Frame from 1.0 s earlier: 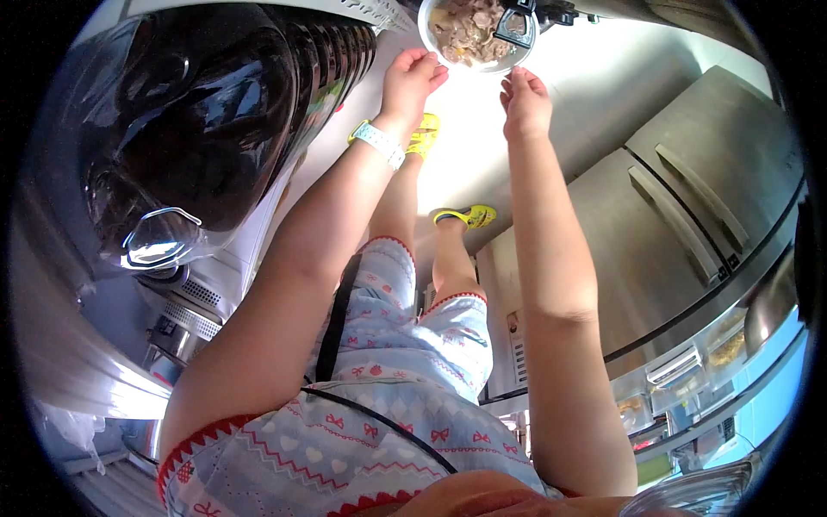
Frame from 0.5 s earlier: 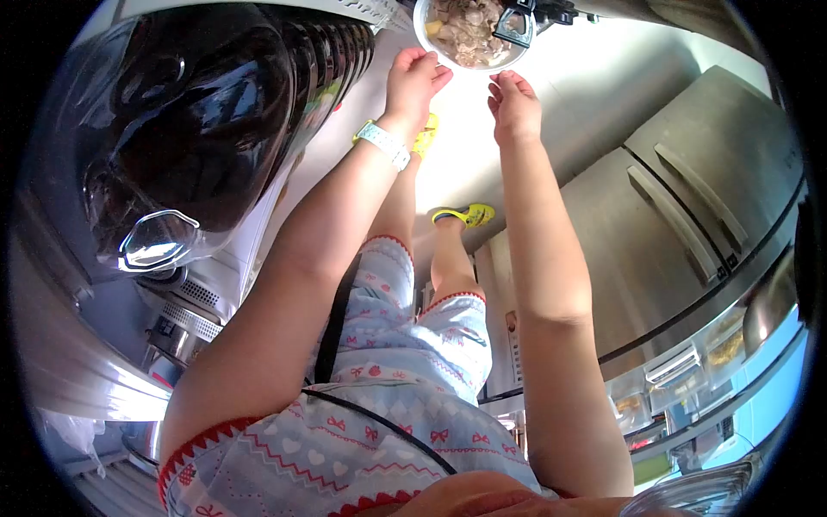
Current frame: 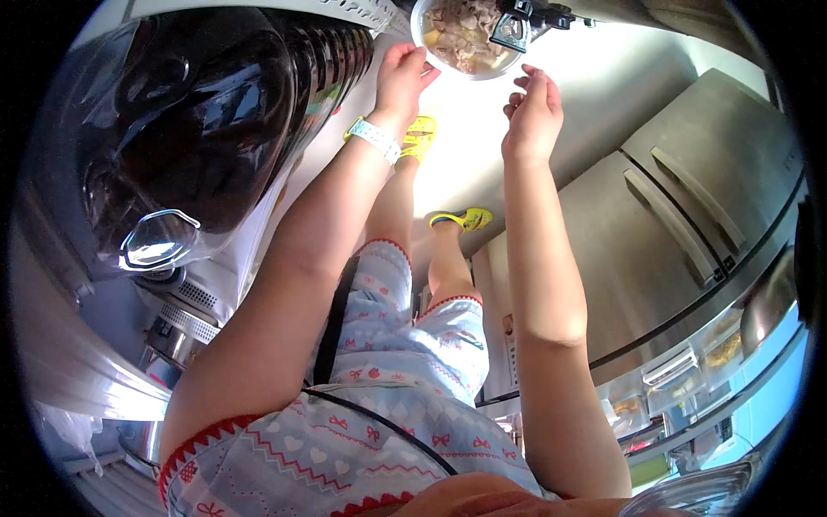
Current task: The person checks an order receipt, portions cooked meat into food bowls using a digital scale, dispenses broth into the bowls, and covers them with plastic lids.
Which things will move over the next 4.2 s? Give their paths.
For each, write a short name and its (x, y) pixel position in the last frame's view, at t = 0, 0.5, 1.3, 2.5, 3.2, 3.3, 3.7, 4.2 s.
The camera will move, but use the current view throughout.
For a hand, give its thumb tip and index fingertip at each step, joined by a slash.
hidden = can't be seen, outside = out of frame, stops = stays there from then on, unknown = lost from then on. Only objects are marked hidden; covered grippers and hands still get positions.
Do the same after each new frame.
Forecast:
white plastic bowl of sliced meat: (470, 31) (468, 32) (465, 33) (467, 40) (517, 144) (545, 184) (589, 353) (544, 411)
left hand: (424, 50)/(422, 47) (422, 49)/(421, 44) (419, 45)/(419, 41) (417, 45)/(417, 39) (460, 121)/(463, 110) (499, 159)/(502, 148) (604, 360)/(606, 350) (566, 425)/(567, 421)
right hand: (540, 76)/(524, 73) (522, 45)/(508, 51) (518, 37)/(514, 48) (522, 50)/(522, 51) (576, 222)/(576, 215) (591, 273)/(591, 266) (582, 418)/(583, 412) (528, 448)/(528, 442)

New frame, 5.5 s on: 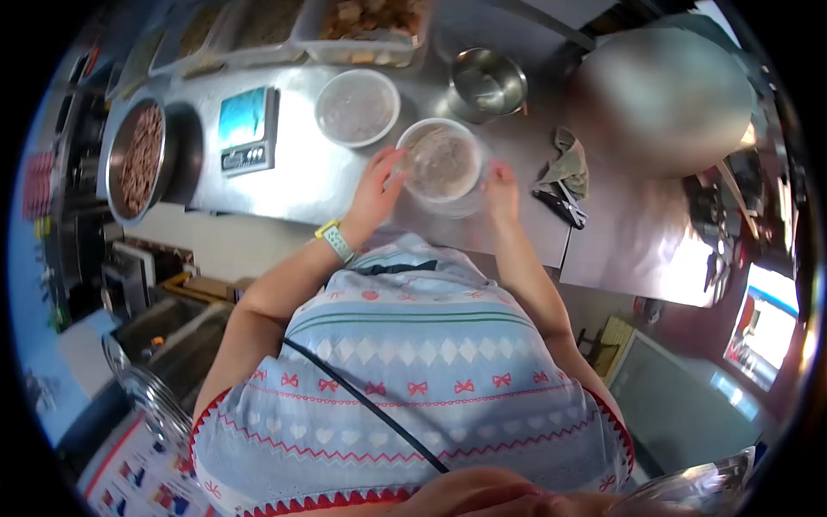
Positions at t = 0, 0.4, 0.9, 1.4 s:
clear round plastic lid: (448, 176) (430, 159) (458, 168) (483, 169)
left hand: (401, 175)/(401, 152) (406, 169)/(401, 150) (441, 177)/(436, 153) (483, 207)/(460, 159)
right hand: (491, 169)/(487, 164) (480, 149)/(478, 148) (502, 158)/(498, 145) (506, 172)/(496, 150)

